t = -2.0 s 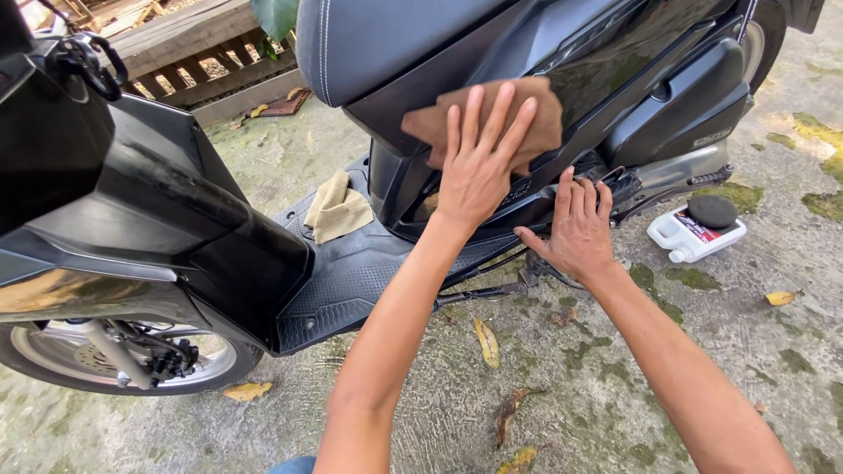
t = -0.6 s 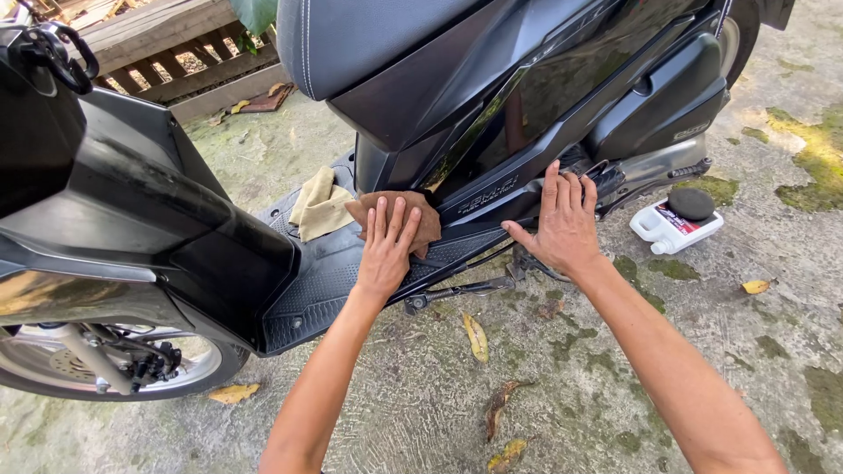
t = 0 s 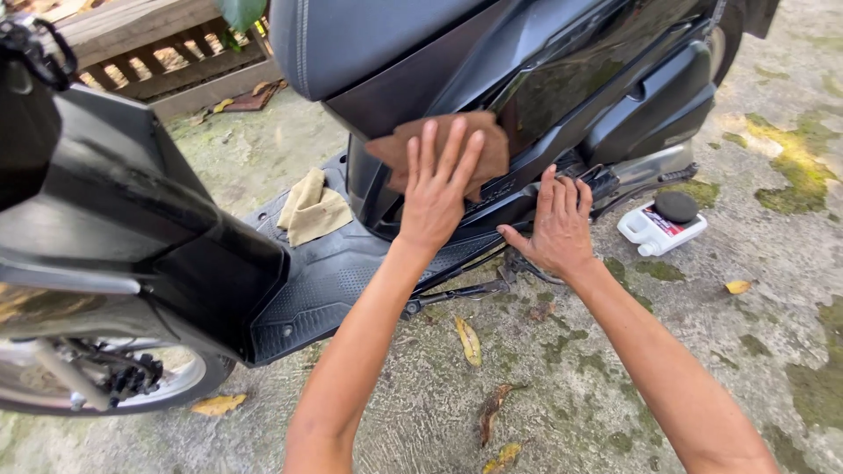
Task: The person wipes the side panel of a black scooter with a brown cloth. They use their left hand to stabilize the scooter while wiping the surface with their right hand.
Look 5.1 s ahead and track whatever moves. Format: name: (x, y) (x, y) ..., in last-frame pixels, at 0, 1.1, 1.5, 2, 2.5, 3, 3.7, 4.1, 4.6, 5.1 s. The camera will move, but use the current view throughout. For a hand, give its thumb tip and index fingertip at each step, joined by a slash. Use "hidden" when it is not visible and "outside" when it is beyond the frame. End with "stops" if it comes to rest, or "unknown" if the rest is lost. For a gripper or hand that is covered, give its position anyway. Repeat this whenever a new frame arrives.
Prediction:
brown cloth: (441, 151) (399, 205) (394, 262) (419, 266) (561, 105) (453, 193) (473, 162) (481, 152) (556, 112) (528, 136)
left hand: (459, 170)/(482, 133) (405, 220)/(427, 187) (383, 265)/(401, 216) (381, 239)/(405, 216) (400, 277)/(364, 233) (408, 286)/(366, 233) (401, 274)/(363, 230) (407, 279)/(362, 228) stops
right hand: (498, 228)/(551, 164) (500, 228)/(550, 163) (505, 214)/(527, 181) (429, 260)/(429, 238) (531, 142)/(564, 136) (431, 217)/(450, 206) (464, 189)/(449, 155) (463, 185)/(452, 157) (527, 138)/(536, 97) (519, 160)/(519, 137)

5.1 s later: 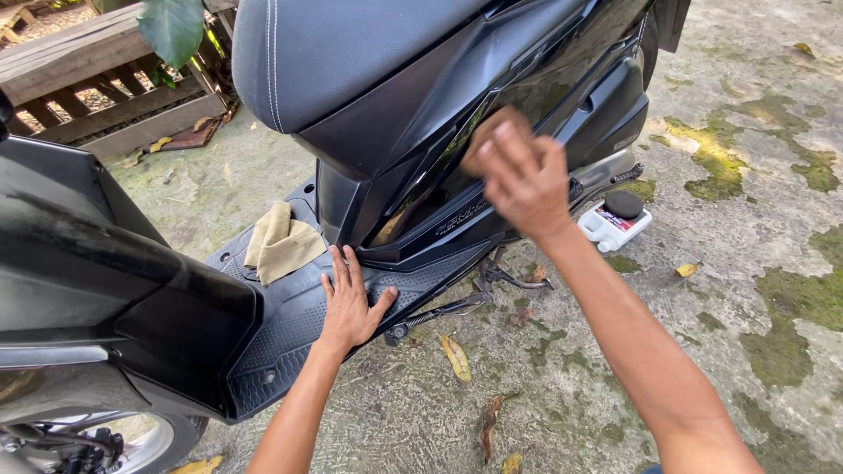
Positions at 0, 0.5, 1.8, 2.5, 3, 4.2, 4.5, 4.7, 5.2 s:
brown cloth: (498, 142) (437, 211) (509, 122) (510, 125) (421, 207) (470, 126) (460, 139) (419, 195) (479, 122)
right hand: (493, 164)/(490, 144) (440, 226)/(419, 211) (489, 147)/(492, 114) (490, 150)/(492, 119) (422, 231)/(407, 211) (460, 155)/(448, 122) (449, 172)/(439, 140) (422, 219)/(401, 196) (472, 152)/(460, 119)

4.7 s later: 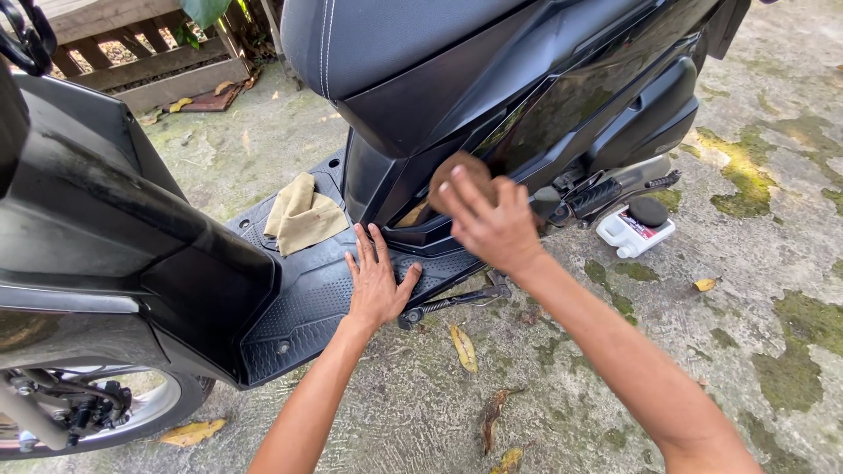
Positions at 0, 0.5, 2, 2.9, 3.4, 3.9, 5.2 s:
brown cloth: (460, 183) (537, 113) (508, 134) (452, 176) (519, 168) (473, 210) (541, 140)
right hand: (459, 207)/(442, 182) (523, 144)/(519, 108) (498, 165)/(490, 132) (453, 202)/(438, 176) (517, 182)/(512, 152) (473, 228)/(465, 215) (526, 169)/(525, 142)

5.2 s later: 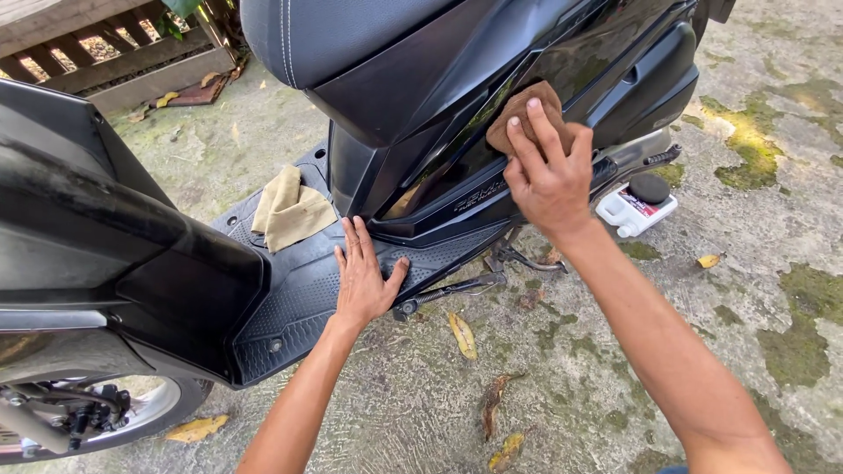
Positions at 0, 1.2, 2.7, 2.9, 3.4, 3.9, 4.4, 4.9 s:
brown cloth: (526, 120) (548, 91) (486, 153) (532, 82) (524, 113) (505, 131) (434, 178) (524, 113)
left hand: (407, 262)/(358, 214) (408, 261)/(359, 212) (429, 250)/(353, 214) (425, 253)/(354, 218) (421, 251)/(354, 215) (416, 251)/(346, 225) (419, 255)/(354, 218) (429, 256)/(367, 214)
right hand: (511, 151)/(509, 123) (536, 121)/(534, 92) (474, 175)/(469, 153) (509, 110)/(521, 78) (505, 139)/(512, 112) (494, 135)/(497, 105) (412, 201)/(420, 176) (503, 116)/(522, 85)

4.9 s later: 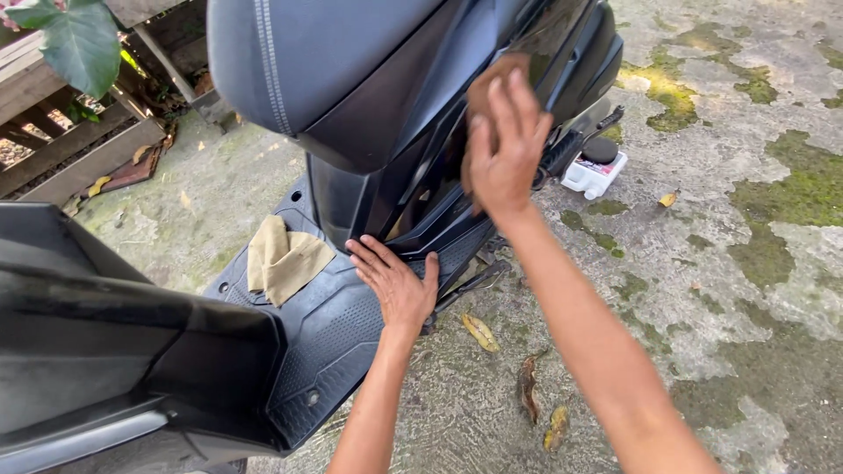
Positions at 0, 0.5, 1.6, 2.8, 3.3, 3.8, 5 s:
brown cloth: (495, 103) (502, 110) (471, 171) (447, 201) (481, 182) (504, 149) (485, 158)
left hand: (436, 258)/(366, 235) (438, 255)/(368, 239) (441, 259)/(369, 235) (449, 262)/(371, 238) (463, 281)/(376, 239) stops
right hand: (476, 110)/(489, 78) (486, 121)/(498, 89) (457, 193)/(459, 170) (439, 220)/(431, 201) (465, 204)/(468, 183) (488, 165)/(493, 142) (467, 181)/(471, 156)

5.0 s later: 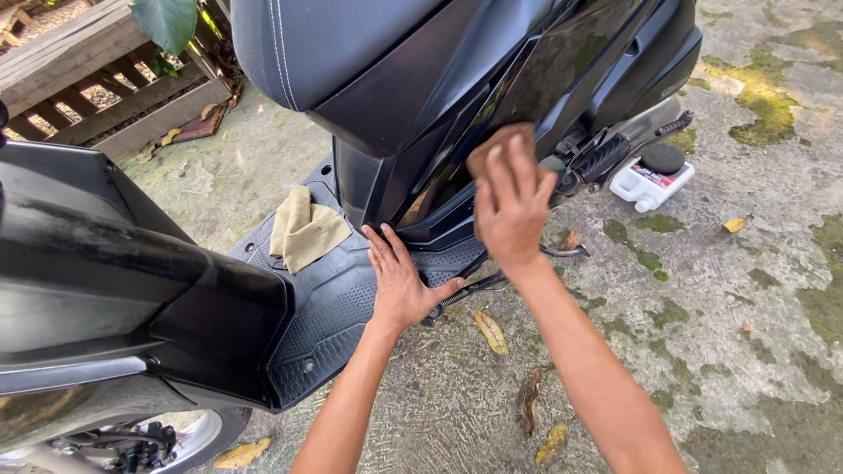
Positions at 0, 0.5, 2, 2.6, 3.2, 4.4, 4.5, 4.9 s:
brown cloth: (502, 154) (525, 116) (480, 162) (502, 126) (508, 119) (483, 163) (472, 192) (473, 197)
left hand: (464, 282)/(383, 221) (465, 282)/(383, 221) (466, 282)/(384, 222) (467, 282)/(385, 222) (466, 282)/(385, 223) (464, 285)/(383, 223) (464, 284)/(382, 222) (372, 259)/(377, 221)
right hand: (479, 177)/(487, 151) (504, 135)/(514, 101) (462, 189)/(465, 161) (481, 149)/(488, 121) (485, 140)/(493, 107) (466, 185)/(467, 159) (457, 214)/(457, 190) (461, 217)/(458, 196)

